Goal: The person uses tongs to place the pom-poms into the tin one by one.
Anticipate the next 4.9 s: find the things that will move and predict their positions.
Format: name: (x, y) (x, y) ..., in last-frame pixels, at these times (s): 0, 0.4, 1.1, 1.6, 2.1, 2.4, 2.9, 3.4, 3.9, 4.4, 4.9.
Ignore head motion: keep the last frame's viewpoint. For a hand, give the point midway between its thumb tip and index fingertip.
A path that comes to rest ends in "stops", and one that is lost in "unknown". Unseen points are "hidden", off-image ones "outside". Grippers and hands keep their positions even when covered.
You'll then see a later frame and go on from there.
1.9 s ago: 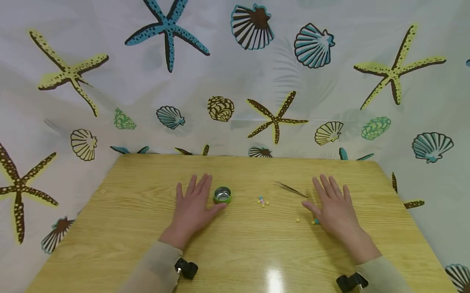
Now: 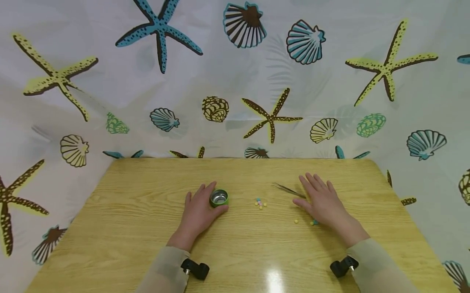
small green metal tin: (219, 199) (218, 198) (227, 199) (232, 200) (234, 202) stops
left hand: (211, 190) (211, 192) (220, 193) (224, 194) (226, 196) stops

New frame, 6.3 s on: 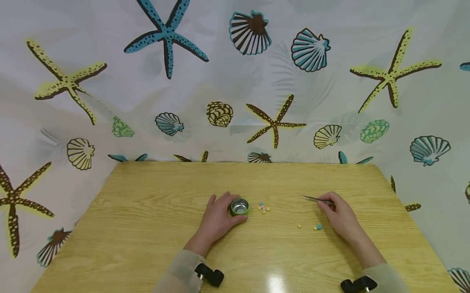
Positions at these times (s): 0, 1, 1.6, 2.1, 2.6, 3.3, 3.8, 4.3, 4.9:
metal tweezers: (319, 199) (333, 213) (335, 220) (336, 223) (336, 223) (327, 209) (329, 207) (328, 204) (314, 199)
small yellow pom-pom: (315, 229) (315, 229) (315, 229) (315, 229) (316, 228) (307, 210) (308, 205) (307, 203) (294, 198)
teal blue pom-pom: (319, 227) (319, 227) (319, 227) (319, 227) (320, 226) (312, 209) stops
right hand: (297, 195) (309, 206) (313, 212) (314, 214) (314, 215) (307, 203) (308, 201) (308, 199) (297, 194)

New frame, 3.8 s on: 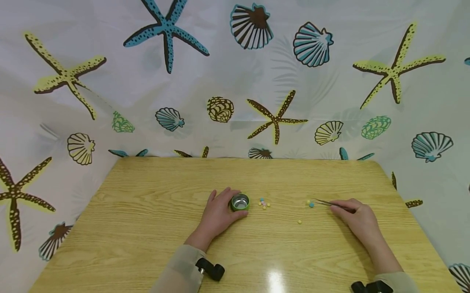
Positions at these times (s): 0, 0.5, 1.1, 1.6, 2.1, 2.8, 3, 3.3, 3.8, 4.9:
metal tweezers: (329, 203) (328, 201) (315, 195) (287, 192) (270, 194) (264, 199) (264, 199) (264, 199) (266, 198) (294, 193)
small yellow pom-pom: (308, 201) (308, 199) (295, 195) (268, 192) (251, 196) (245, 201) (245, 201) (245, 203) hidden hidden
right hand: (308, 198) (308, 196) (297, 191) (273, 188) (257, 190) (250, 195) (251, 195) (251, 195) (253, 194) (278, 190)

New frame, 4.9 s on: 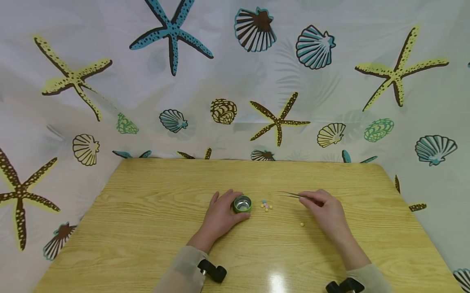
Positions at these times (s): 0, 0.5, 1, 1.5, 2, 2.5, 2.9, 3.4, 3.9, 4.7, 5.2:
metal tweezers: (297, 195) (313, 195) (323, 199) (334, 204) (333, 206) (333, 208) (333, 209) (334, 210) (335, 210) (324, 201) (309, 197)
teal blue pom-pom: (314, 207) (314, 207) (314, 207) (314, 207) (314, 207) (314, 207) (316, 208) (317, 208) (318, 207) (307, 198) (292, 194)
right hand: (281, 192) (294, 191) (304, 194) (311, 198) (312, 200) (311, 202) (311, 203) (312, 205) (313, 204) (303, 196) (290, 192)

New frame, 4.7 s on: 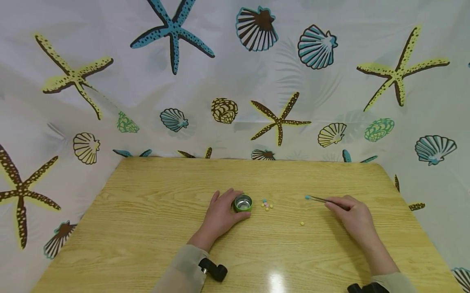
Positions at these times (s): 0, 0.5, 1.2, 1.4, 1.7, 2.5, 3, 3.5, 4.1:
metal tweezers: (325, 200) (310, 196) (292, 193) (287, 193) (279, 193) (267, 197) (265, 197) stops
teal blue pom-pom: (308, 198) (292, 194) (275, 192) (270, 192) (261, 193) (251, 197) (249, 198) (247, 199) (244, 202)
right hand: (304, 195) (290, 192) (275, 189) (270, 189) (263, 189) (252, 192) (251, 193) stops

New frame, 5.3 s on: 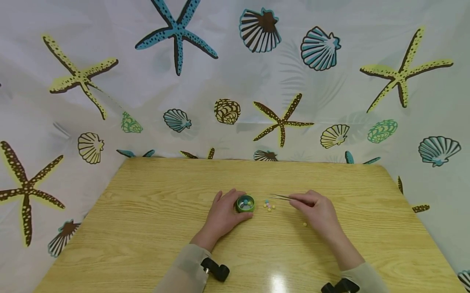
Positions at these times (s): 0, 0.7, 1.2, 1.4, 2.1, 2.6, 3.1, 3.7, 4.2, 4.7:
metal tweezers: (289, 198) (306, 202) (315, 207) (319, 209) (325, 216) (325, 221) (324, 222) (324, 221) (322, 217) (312, 205)
small yellow pom-pom: (305, 224) (305, 224) (305, 224) (305, 224) (305, 224) (305, 224) (305, 224) (305, 223) (303, 219) (294, 204)
right hand: (272, 194) (289, 197) (296, 200) (299, 202) (304, 209) (305, 212) (304, 213) (304, 213) (303, 210) (295, 199)

